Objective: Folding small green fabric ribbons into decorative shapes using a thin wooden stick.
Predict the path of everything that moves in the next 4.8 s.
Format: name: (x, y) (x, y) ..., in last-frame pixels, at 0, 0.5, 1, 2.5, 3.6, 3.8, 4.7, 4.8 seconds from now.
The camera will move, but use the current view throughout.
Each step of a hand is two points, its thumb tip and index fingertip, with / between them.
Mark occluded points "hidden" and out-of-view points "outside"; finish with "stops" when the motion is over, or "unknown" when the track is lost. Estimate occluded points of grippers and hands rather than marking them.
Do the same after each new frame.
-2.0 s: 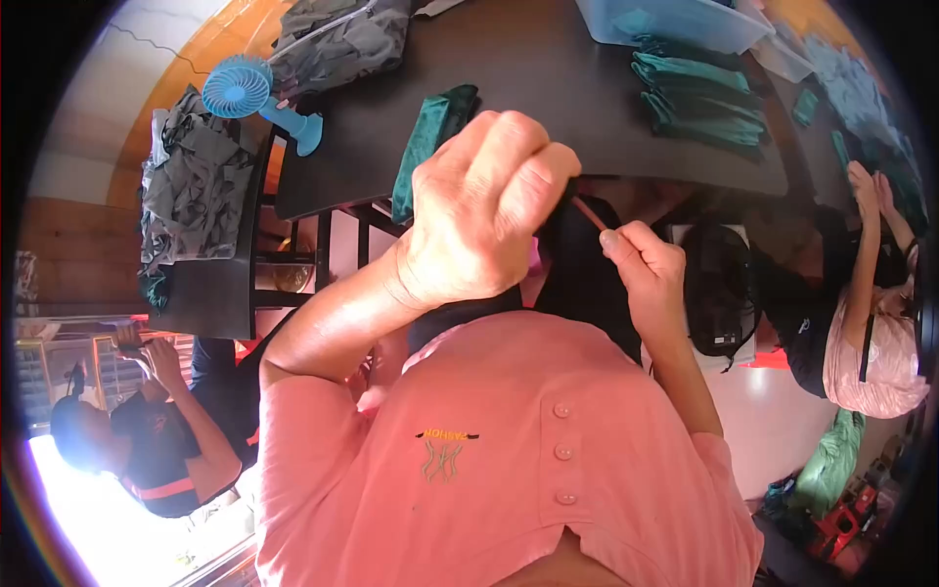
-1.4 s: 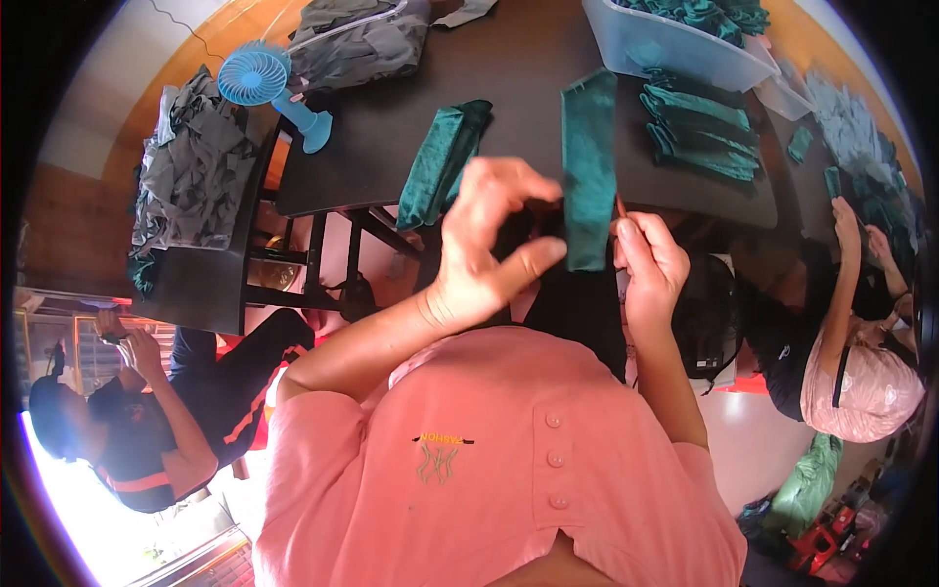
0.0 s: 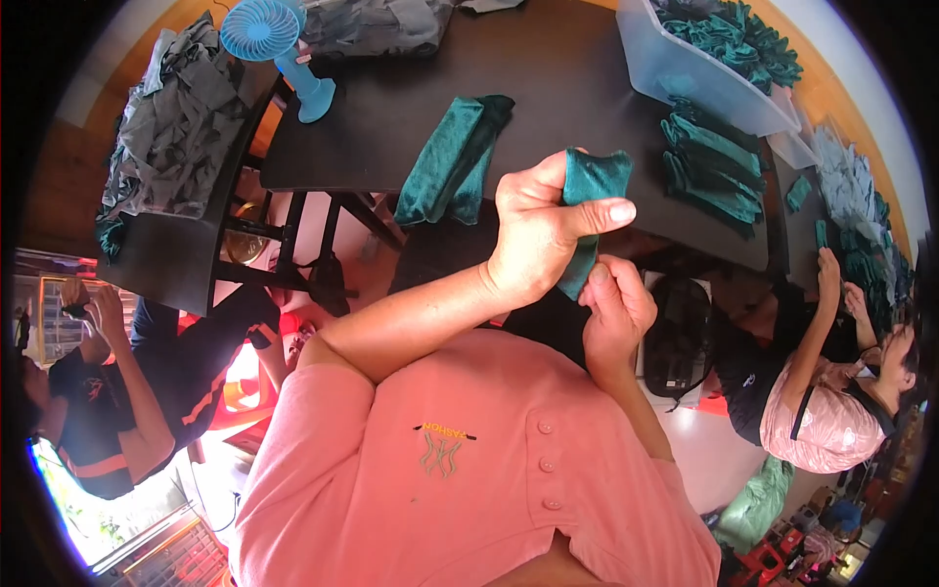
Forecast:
green velvet ribbon: (590, 198) (581, 209) (589, 209) (591, 245) (591, 245) (591, 242) (572, 270) (574, 266)
thin wooden stick: (595, 252) (593, 252) (602, 267) (608, 272) (608, 279) (608, 280) hidden hidden
left hand: (631, 218)/(614, 191) (587, 179)/(586, 194) (567, 170)/(580, 178) (586, 207)/(589, 187) (587, 203)/(601, 183) (587, 196)/(594, 180) (593, 228)/(601, 216) (590, 229)/(599, 217)
right hand: (598, 267)/(589, 269) (593, 270)/(584, 273) (601, 279)/(588, 281) (606, 283)/(604, 277) (605, 294)/(597, 299) (607, 289)/(602, 296) (585, 301)/(580, 322) (592, 303)/(588, 324)

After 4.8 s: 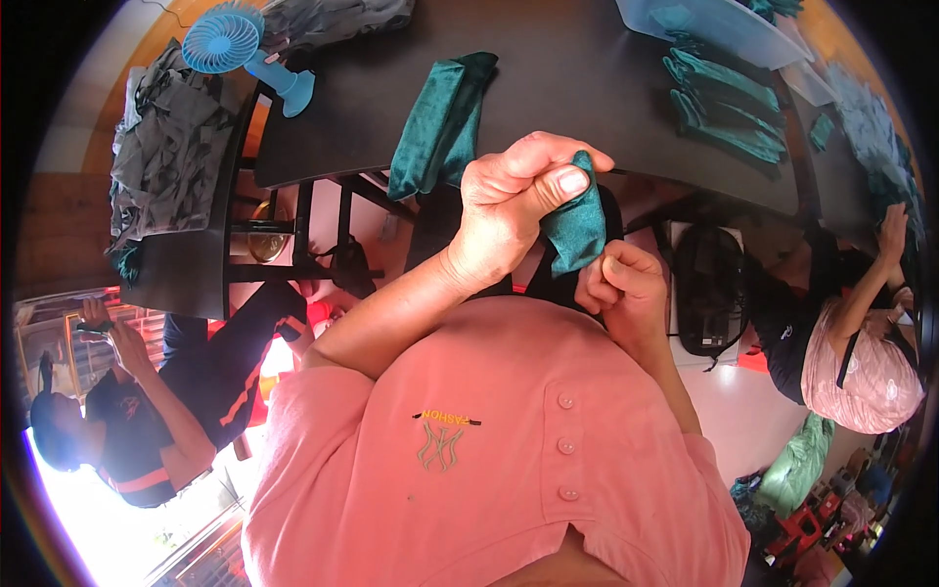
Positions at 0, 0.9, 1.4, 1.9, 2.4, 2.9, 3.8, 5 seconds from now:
green velvet ribbon: (578, 220) (598, 187) (592, 193) (602, 202) (597, 203) (596, 211) (583, 205) (554, 138)
thin wooden stick: hidden (623, 234) (620, 238) (623, 242) (622, 245) (612, 246) (593, 249) (687, 137)
left hand: (590, 177)/(600, 163) (567, 157)/(609, 130) (589, 146)/(592, 120) (605, 168)/(613, 138) (598, 157)/(607, 137) (592, 165)/(605, 162) (556, 179)/(566, 193) (540, 134)/(552, 127)
right hand: (610, 259)/(607, 282) (625, 249)/(617, 255) (625, 252)/(614, 259) (629, 252)/(615, 258) (626, 255)/(613, 262) (609, 255)/(600, 278) (600, 256)/(601, 290) (665, 221)/(672, 196)

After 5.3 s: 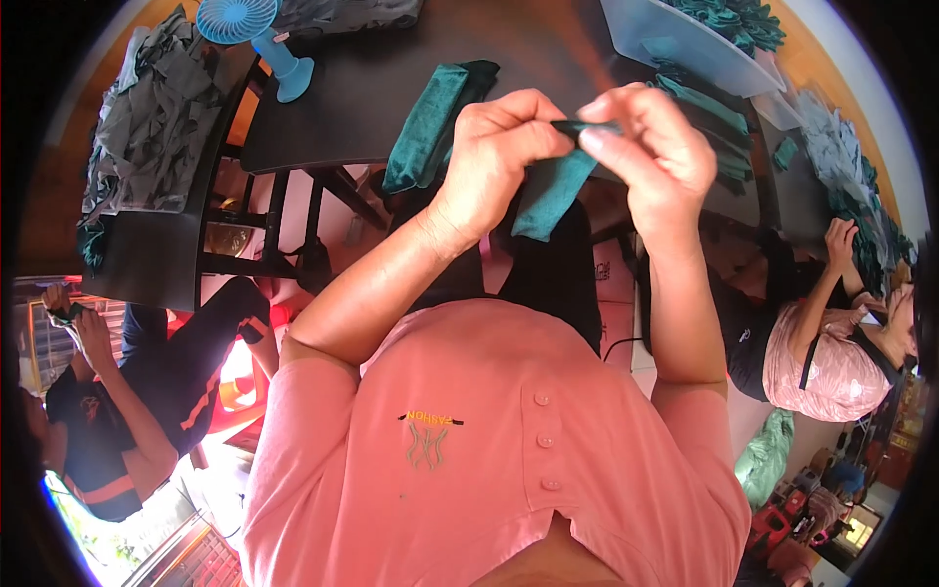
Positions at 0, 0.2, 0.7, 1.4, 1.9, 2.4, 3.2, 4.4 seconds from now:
green velvet ribbon: (558, 183) (570, 173) (604, 132) (580, 148) (583, 150) (582, 166) (615, 173) (640, 199)
thin wooden stick: (599, 76) (590, 68) (708, 86) (596, 202) (606, 222) (640, 200) (767, 233) (740, 183)
left hand: (559, 139)/(565, 138) (565, 127)/(573, 137) (554, 141)/(559, 137) (539, 179)/(552, 131) (518, 185)/(552, 141) (522, 176)/(546, 152) (533, 124)/(532, 123) (642, 191)/(636, 171)
right hand: (591, 135)/(598, 102) (597, 128)/(601, 103) (682, 106)/(685, 104) (629, 190)/(635, 164) (641, 207)/(646, 177) (664, 196)/(667, 184) (706, 219)/(722, 203) (653, 213)/(663, 205)

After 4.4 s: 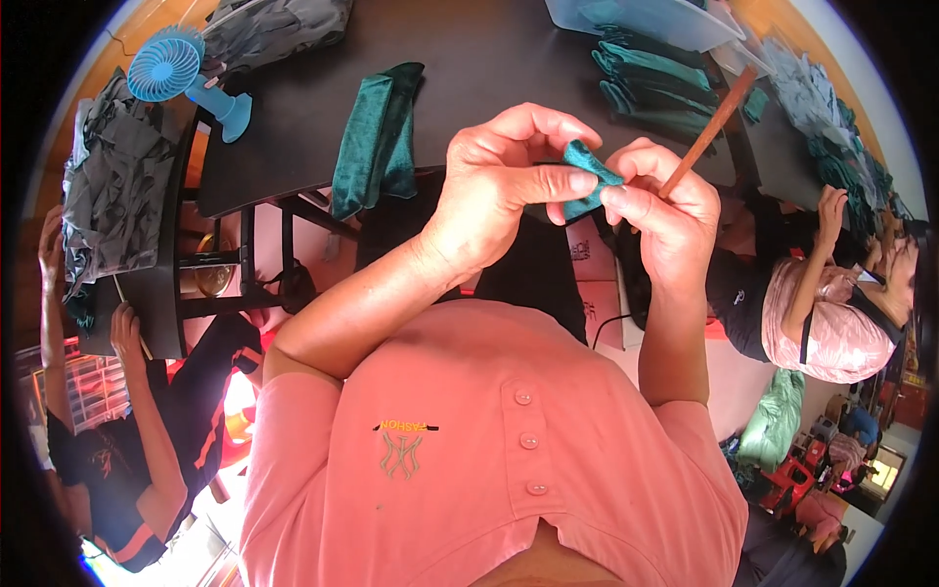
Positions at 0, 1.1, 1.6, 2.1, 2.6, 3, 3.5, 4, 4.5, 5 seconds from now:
green velvet ribbon: (588, 179) (561, 180) (526, 115) (512, 92) (527, 124) (544, 109) (553, 112) (550, 133) (552, 158) (547, 170)
thin wooden stick: (701, 144) (693, 105) (620, 68) (584, 209) (556, 227) (553, 226) (552, 218) (564, 196) (572, 206) (578, 214)
left hand: (588, 171)/(579, 150) (545, 142)/(547, 120) (473, 141)/(471, 126) (509, 112)/(491, 108) (480, 132)/(483, 120) (514, 131)/(507, 122) (508, 134)/(503, 129) (524, 120)/(534, 80) (535, 148)/(543, 142) (507, 145)/(519, 87)
right hand: (607, 191)/(618, 180) (597, 150)/(600, 140) (624, 97)/(606, 104) (587, 224)/(574, 223) (563, 245)/(549, 237) (561, 243)/(548, 240) (554, 217)/(538, 218) (565, 222)/(559, 209) (569, 226)/(573, 195) (577, 225)/(573, 186)

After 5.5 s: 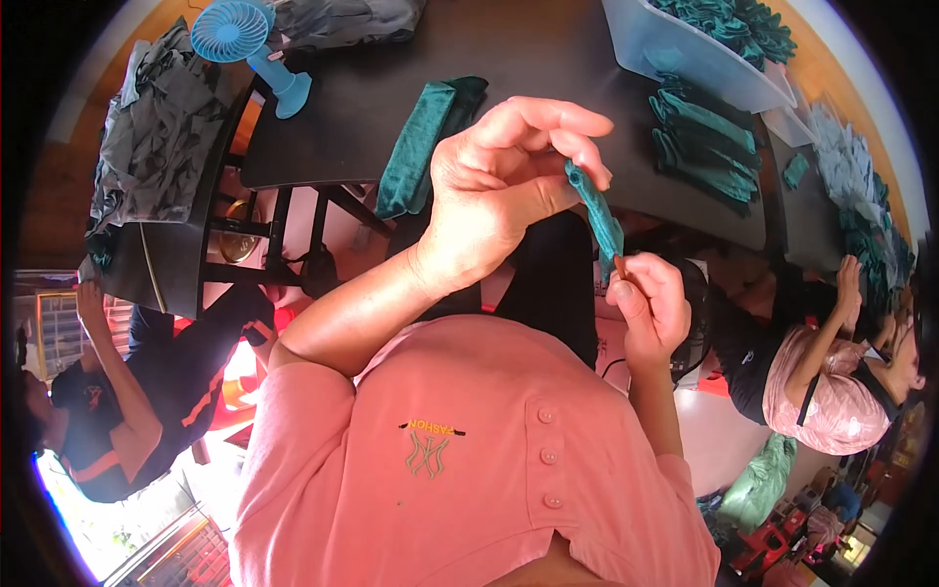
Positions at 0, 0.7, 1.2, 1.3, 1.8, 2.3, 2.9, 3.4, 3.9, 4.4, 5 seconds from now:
green velvet ribbon: (602, 220) (602, 243) (597, 241) (597, 239) (595, 244) (596, 241) (590, 244) (588, 255) (583, 277) (576, 273) (577, 286)
left hand: (586, 194)/(595, 120) (596, 216)/(596, 179) (588, 210)/(584, 176) (588, 200)/(580, 168) (588, 204)/(583, 182) (589, 203)/(585, 180) (586, 195)/(583, 174) (591, 200)/(592, 188) (598, 209)/(604, 195) (596, 203)/(597, 189) (607, 217)/(614, 205)
right hand: (616, 283)/(629, 260) (627, 291)/(634, 272) (625, 284)/(631, 268) (625, 283)/(631, 268) (625, 283)/(632, 267) (622, 285)/(630, 267) (620, 287)/(626, 270) (611, 293)/(616, 280) (612, 305)/(597, 288) (609, 300)/(597, 292) (601, 307)/(581, 289)

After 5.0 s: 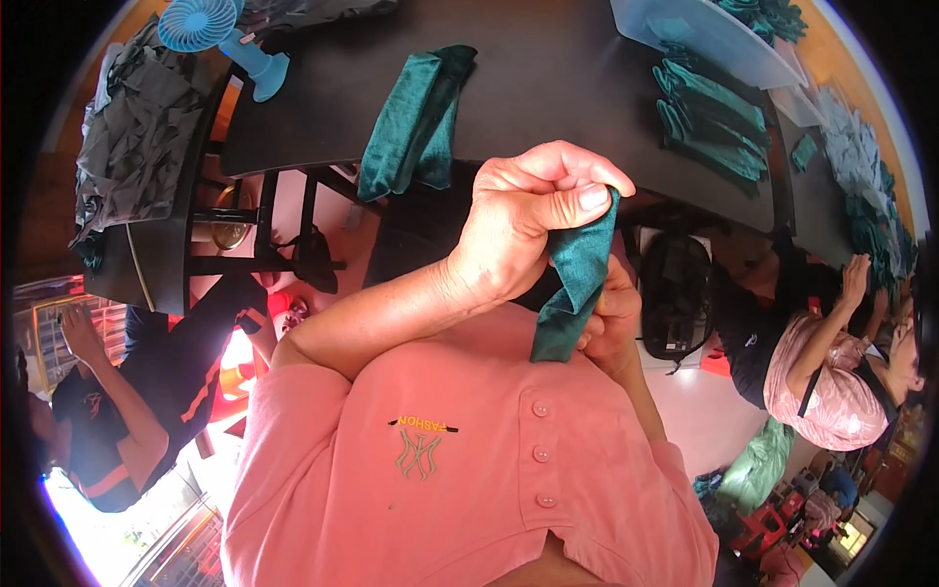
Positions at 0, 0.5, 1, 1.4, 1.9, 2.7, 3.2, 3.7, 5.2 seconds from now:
green velvet ribbon: (578, 274) (581, 259) (575, 251) (581, 260) (594, 288) (602, 266) (592, 264) (576, 196) (545, 185)
thin wooden stick: hidden hidden hidden hidden hidden hidden hidden (722, 243) (677, 183)
left hand: (612, 196)/(620, 183) (608, 196)/(619, 176) (596, 178)/(605, 175) (597, 181)/(602, 177) (619, 219)/(625, 212) (608, 232)/(617, 187) (607, 225)/(615, 210) (592, 188)/(592, 152) (574, 161)/(574, 134)
right hand: (603, 291)/(582, 272) (602, 285)/(592, 281) (598, 288)/(593, 276) (602, 293)/(602, 286) (618, 311)/(600, 306) (618, 301)/(613, 301) (612, 301)/(609, 300) (657, 281)/(665, 266) (707, 225)/(705, 200)

